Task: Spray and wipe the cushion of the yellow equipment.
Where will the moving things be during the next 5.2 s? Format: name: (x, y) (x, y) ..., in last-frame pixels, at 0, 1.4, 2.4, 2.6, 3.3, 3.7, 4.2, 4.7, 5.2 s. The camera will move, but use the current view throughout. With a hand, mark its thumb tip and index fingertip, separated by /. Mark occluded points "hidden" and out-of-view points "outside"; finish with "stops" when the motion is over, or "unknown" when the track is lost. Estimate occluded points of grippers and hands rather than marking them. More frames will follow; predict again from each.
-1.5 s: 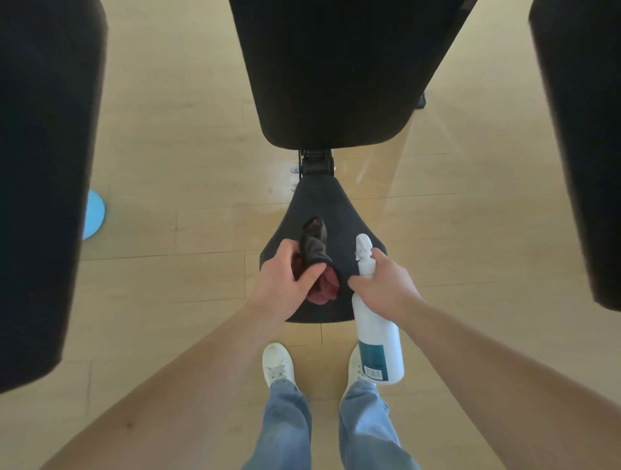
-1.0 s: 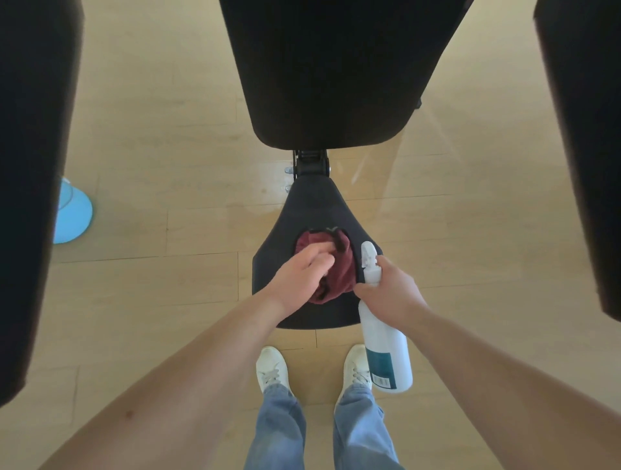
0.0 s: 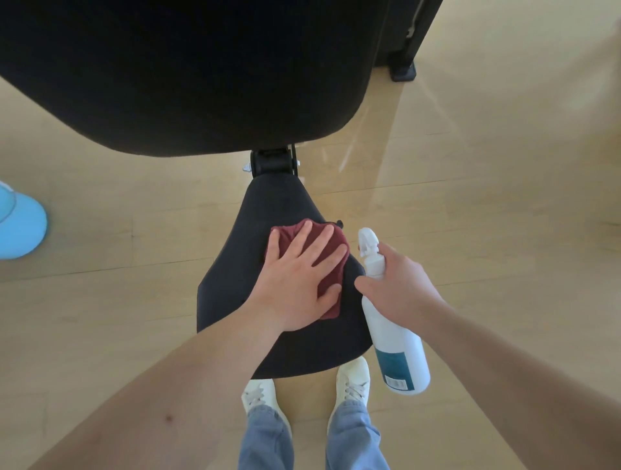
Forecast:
maroon and gray cloth: (310, 264) (338, 247) (300, 196) (288, 205) (232, 221) (285, 206) (264, 243) (272, 177) (217, 259)
white spray bottle with teal label: (391, 324) (417, 312) (386, 288) (388, 294) (330, 292) (345, 285) (342, 286) (342, 278) (322, 285)
left hand: (337, 282)/(341, 246) (359, 268)/(357, 268) (297, 190)/(297, 173) (286, 218)/(278, 190) (222, 216)/(246, 214) (291, 220)/(297, 188) (279, 263)/(280, 222) (276, 176)/(264, 162) (203, 254)/(210, 275)
right hand: (363, 277)/(366, 266) (388, 277)/(377, 258) (351, 246)/(345, 232) (352, 253)/(344, 233) (292, 251)/(294, 244) (315, 245)/(318, 239) (310, 247)/(304, 232) (309, 241)/(309, 227) (275, 251)/(279, 237)

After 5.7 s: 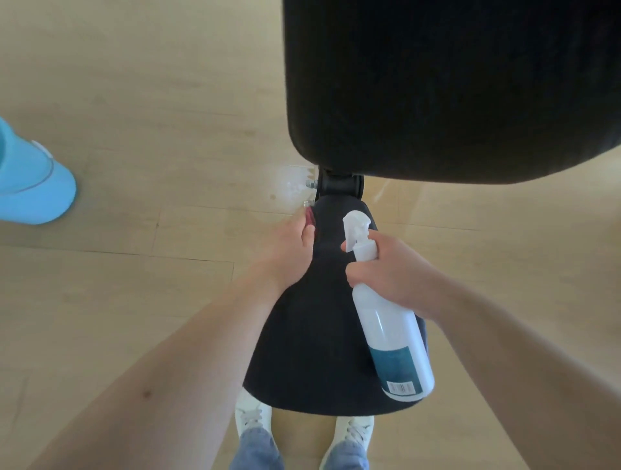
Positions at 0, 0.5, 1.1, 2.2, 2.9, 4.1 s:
maroon and gray cloth: (309, 218) (278, 313) (276, 324) (387, 319) (272, 316) (345, 306)
white spray bottle with teal label: (386, 316) (363, 330) (384, 358) (490, 393) (398, 417) (467, 383)
left hand: (306, 222)/(308, 225) (304, 330)/(300, 300) (299, 359)/(309, 325) (430, 362)/(421, 344) (289, 341)/(288, 309) (369, 339)/(366, 305)
right hand: (350, 272)/(346, 254) (320, 287)/(318, 261) (347, 313)/(335, 289) (458, 335)/(451, 315) (353, 360)/(350, 327) (424, 322)/(425, 275)

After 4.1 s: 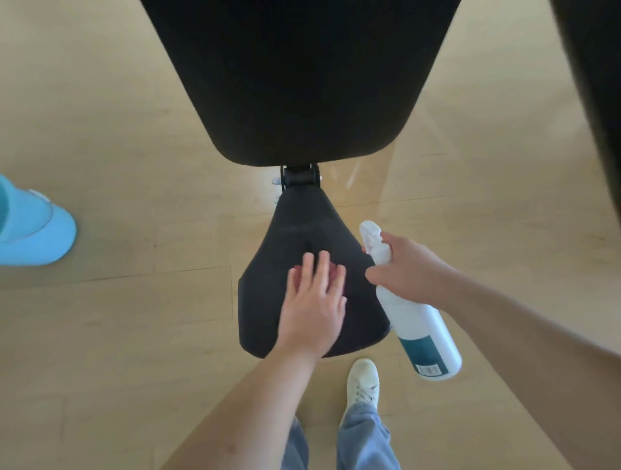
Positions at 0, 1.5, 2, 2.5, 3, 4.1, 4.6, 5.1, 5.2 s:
maroon and gray cloth: (316, 273) (312, 226) (356, 287) (325, 208) (374, 300) (299, 340) (211, 346) (248, 326) (243, 308)
white spray bottle with teal label: (408, 308) (443, 337) (449, 326) (430, 318) (469, 352) (426, 393) (364, 368) (322, 370) (322, 361)
left hand: (338, 295)/(334, 270) (325, 238)/(319, 210) (369, 307)/(373, 279) (344, 215)/(339, 209) (401, 329)/(390, 329) (303, 370)/(300, 368) (235, 372)/(230, 379) (270, 330)/(260, 303) (263, 312)/(251, 289)
right hand: (370, 269)/(370, 235) (409, 306)/(390, 284) (416, 292)/(398, 273) (400, 288)/(382, 265) (447, 315)/(414, 283) (395, 355)/(366, 318) (329, 336)/(304, 304) (293, 341)/(269, 313) (291, 333)/(269, 308)

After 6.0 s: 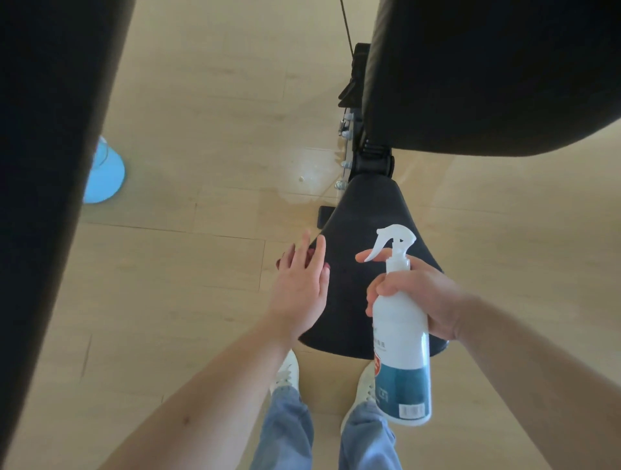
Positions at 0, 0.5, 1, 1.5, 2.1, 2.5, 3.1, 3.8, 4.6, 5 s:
maroon and gray cloth: (305, 259) (329, 268) (353, 211) (385, 292) (377, 289) (358, 256) (363, 265) (362, 257) (348, 225) (390, 334)
white spray bottle with teal label: (401, 329) (450, 324) (481, 325) (501, 344) (519, 346) (497, 350) (463, 350) (452, 347) (448, 349) (464, 370)
left hand: (325, 266)/(319, 240) (373, 301)/(381, 270) (396, 224)/(397, 195) (420, 350)/(444, 331) (450, 332)/(444, 311) (372, 261)/(360, 226) (349, 288)/(367, 284) (368, 278)/(370, 260) (353, 243)/(340, 241) (402, 364)/(395, 351)
right hand: (375, 293)/(357, 263) (434, 286)/(407, 253) (464, 294)/(437, 260) (476, 305)/(460, 272) (501, 308)/(475, 273) (478, 315)/(452, 279) (444, 316)/(418, 280) (435, 318)/(408, 279) (428, 318)/(407, 283) (446, 333)/(419, 291)

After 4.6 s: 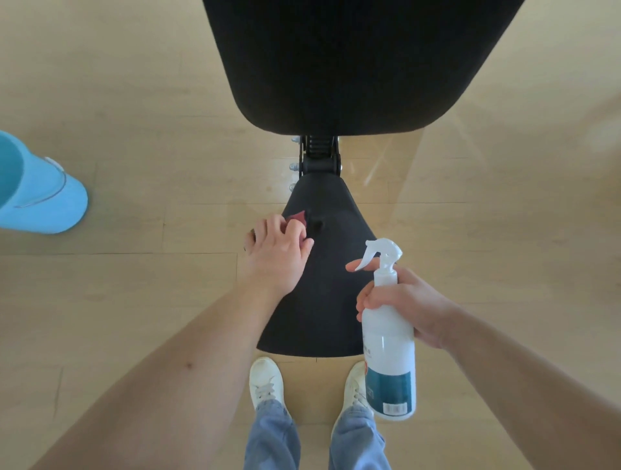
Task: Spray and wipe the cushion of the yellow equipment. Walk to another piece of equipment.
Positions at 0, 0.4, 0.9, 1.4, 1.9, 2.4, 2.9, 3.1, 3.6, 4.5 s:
maroon and gray cloth: (297, 224) (345, 327) (370, 357) outside hidden hidden hidden hidden hidden hidden
white spray bottle with teal label: (388, 333) (398, 351) outside hidden hidden hidden hidden hidden hidden hidden
left hand: (304, 241)/(291, 240) (357, 357)/(351, 344) (372, 362)/(376, 366) outside unknown
right hand: (366, 304)/(347, 272) (376, 315)/(352, 278) (445, 446)/(393, 369) unknown

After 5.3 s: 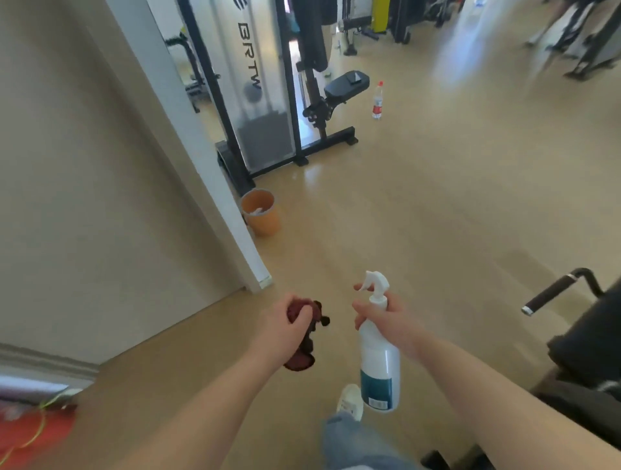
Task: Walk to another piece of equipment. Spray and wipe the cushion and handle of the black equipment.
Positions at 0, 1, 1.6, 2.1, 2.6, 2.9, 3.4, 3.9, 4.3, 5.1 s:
maroon and gray cloth: (303, 331) (507, 167) outside outside outside outside outside outside outside outside
white spray bottle with teal label: (378, 345) (534, 210) outside outside outside outside outside outside outside outside
left hand: (306, 309)/(310, 315) (527, 170)/(538, 163) outside outside outside outside outside outside outside outside
right hand: (354, 304)/(354, 293) (549, 184)/(551, 189) outside outside outside outside outside outside outside outside

